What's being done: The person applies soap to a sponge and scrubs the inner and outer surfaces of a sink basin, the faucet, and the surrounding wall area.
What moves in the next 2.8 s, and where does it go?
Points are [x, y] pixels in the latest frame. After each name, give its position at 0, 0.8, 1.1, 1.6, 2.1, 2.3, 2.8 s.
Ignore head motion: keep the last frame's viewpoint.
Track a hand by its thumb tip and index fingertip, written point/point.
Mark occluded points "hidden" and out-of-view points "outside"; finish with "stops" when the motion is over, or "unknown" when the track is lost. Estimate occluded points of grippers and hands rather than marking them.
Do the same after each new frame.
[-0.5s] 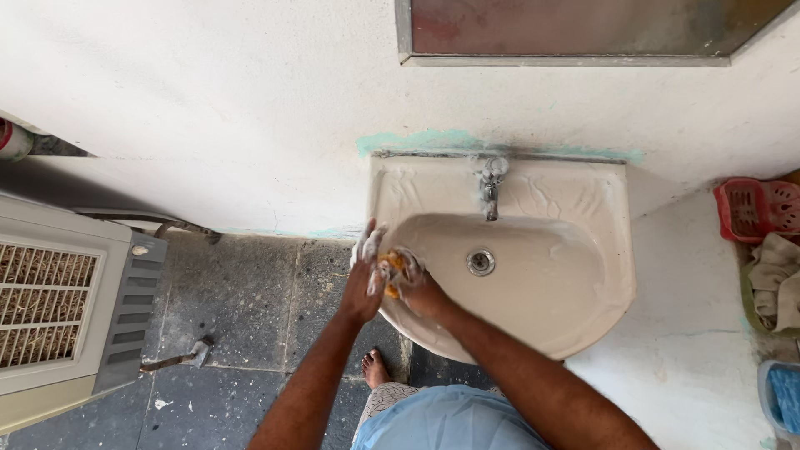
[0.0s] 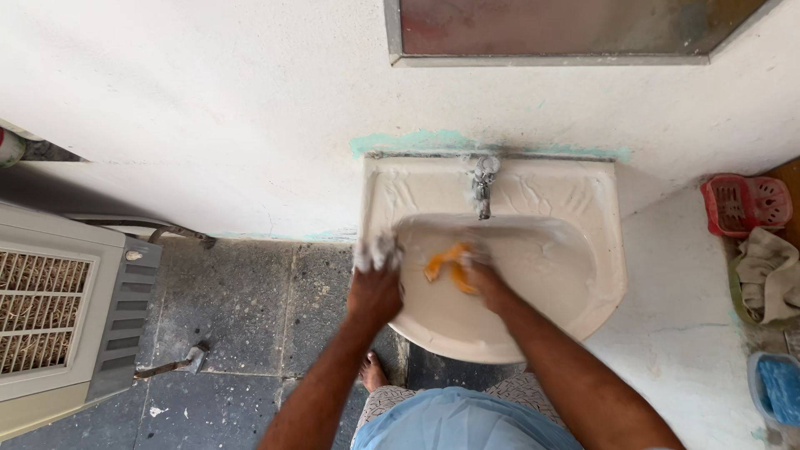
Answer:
orange scrubbing sponge: [454, 265] [444, 318] [503, 260] [512, 264] [483, 268] [530, 188] [542, 191]
left hand: [396, 276]/[400, 247] [409, 300]/[396, 293] [415, 301]/[404, 293] [403, 279]/[394, 246] [395, 255]/[397, 217] [400, 247]/[405, 210] [428, 238]/[423, 220]
right hand: [451, 262]/[453, 242] [474, 328]/[467, 321] [507, 279]/[504, 252] [525, 287]/[527, 252] [481, 266]/[480, 260] [539, 199]/[558, 189] [523, 209]/[531, 191]

